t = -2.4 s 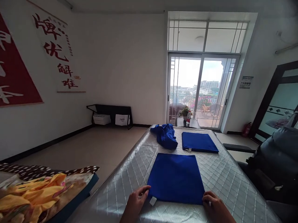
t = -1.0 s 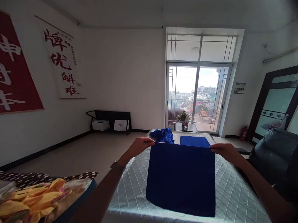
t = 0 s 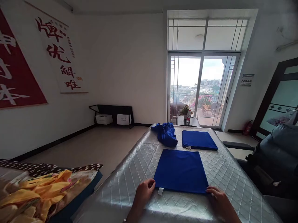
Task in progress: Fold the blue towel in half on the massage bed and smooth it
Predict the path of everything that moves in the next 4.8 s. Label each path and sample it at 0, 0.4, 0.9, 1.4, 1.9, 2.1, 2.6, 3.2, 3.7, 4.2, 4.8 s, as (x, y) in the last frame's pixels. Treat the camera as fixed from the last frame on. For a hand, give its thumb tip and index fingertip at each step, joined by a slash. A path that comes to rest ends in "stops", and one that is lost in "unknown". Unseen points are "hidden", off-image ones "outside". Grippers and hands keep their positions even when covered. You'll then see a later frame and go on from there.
left hand: (155, 183)/(157, 184) (153, 188)/(155, 190) (152, 191)/(154, 191) (197, 183)/(197, 176) (167, 181)/(161, 171) (163, 184)/(158, 173) (164, 185)/(157, 175) (164, 185)/(157, 174) (187, 175)/(183, 165) (194, 171)/(190, 164) (166, 167)/(161, 160)
right hand: (210, 195)/(205, 194) (211, 201)/(206, 200) (197, 184)/(198, 175) (198, 187)/(199, 177) (197, 187)/(200, 177) (197, 187)/(199, 178) (197, 189)/(200, 179) (195, 171)/(197, 164) stops

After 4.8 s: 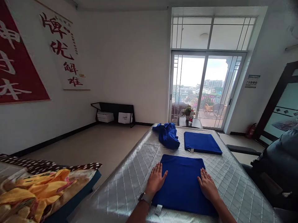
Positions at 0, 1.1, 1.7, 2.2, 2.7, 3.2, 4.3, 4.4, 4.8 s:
left hand: (168, 172)/(162, 164) (174, 169)/(168, 162) (193, 170)/(196, 165) (168, 163)/(166, 157) (170, 160)/(166, 154) (170, 160)/(166, 154) (204, 165)/(202, 159) (201, 166)/(199, 160) (176, 161)/(172, 155)
right hand: (199, 179)/(201, 171) (197, 166)/(199, 160) (197, 168)/(198, 161) (198, 166)/(199, 161) (198, 165)/(199, 159) (198, 165)/(199, 160) (199, 170)/(198, 161) (199, 168)/(199, 160) (198, 166)/(199, 160)

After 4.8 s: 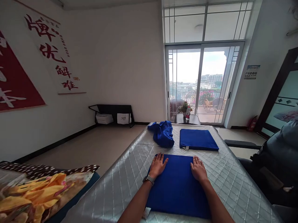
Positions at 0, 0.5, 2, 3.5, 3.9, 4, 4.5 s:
left hand: (169, 159)/(165, 154) (166, 159)/(162, 154) (163, 166)/(159, 159) (161, 176)/(156, 166) (164, 176)/(161, 165) (175, 180)/(172, 170) (191, 192)/(188, 178)
right hand: (192, 164)/(194, 157) (192, 164)/(194, 157) (192, 168)/(194, 160) (192, 179)/(195, 169) (193, 189)/(196, 177) stops

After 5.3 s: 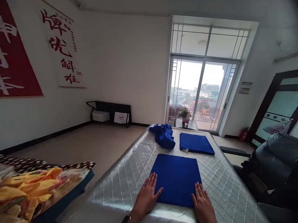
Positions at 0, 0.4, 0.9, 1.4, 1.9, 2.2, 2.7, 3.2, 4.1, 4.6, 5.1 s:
left hand: (162, 188)/(157, 175) (174, 194)/(173, 179) (177, 198)/(176, 184) (158, 193)/(151, 179) (159, 196)/(150, 180) (168, 191)/(161, 175) (185, 181)/(181, 170) (164, 176)/(157, 167) (161, 173)/(154, 165) (197, 174)/(194, 166) (167, 163)/(162, 158)
right hand: (194, 194)/(195, 184) (194, 196)/(195, 185) (194, 196)/(194, 185) (194, 196)/(195, 185) (193, 182)/(195, 174) (193, 182)/(195, 174) (193, 183)/(195, 174) (193, 183)/(196, 175) (191, 171)/(194, 164) (193, 173)/(193, 165) (191, 171)/(193, 165)

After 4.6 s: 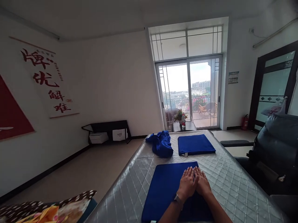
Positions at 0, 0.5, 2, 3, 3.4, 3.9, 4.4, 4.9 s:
left hand: (197, 179)/(194, 170) (166, 174)/(160, 169) (181, 174)/(178, 168) (164, 169)/(159, 165) (164, 169)/(160, 164) (174, 168)/(169, 163) (188, 173)/(185, 167) (164, 173)/(158, 168)
right hand: (195, 179)/(194, 169) (193, 176)/(194, 168) (191, 168)/(193, 162) (191, 168)/(192, 162) (191, 171)/(193, 163) stops

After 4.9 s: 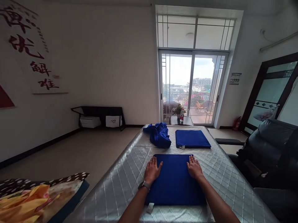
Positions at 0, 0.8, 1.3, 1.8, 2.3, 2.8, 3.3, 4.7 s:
left hand: (162, 163)/(156, 158) (159, 161)/(154, 158) (164, 160)/(158, 156) (188, 166)/(187, 159) (159, 158)/(154, 154) (190, 166)/(187, 160) (162, 167)/(156, 161) (170, 174)/(166, 166)
right hand: (188, 163)/(190, 157) (188, 161)/(190, 155) (188, 161)/(190, 155) (188, 161)/(189, 155) (188, 161)/(190, 155) (188, 162)/(189, 155) (188, 161)/(190, 154) (189, 173)/(191, 165)

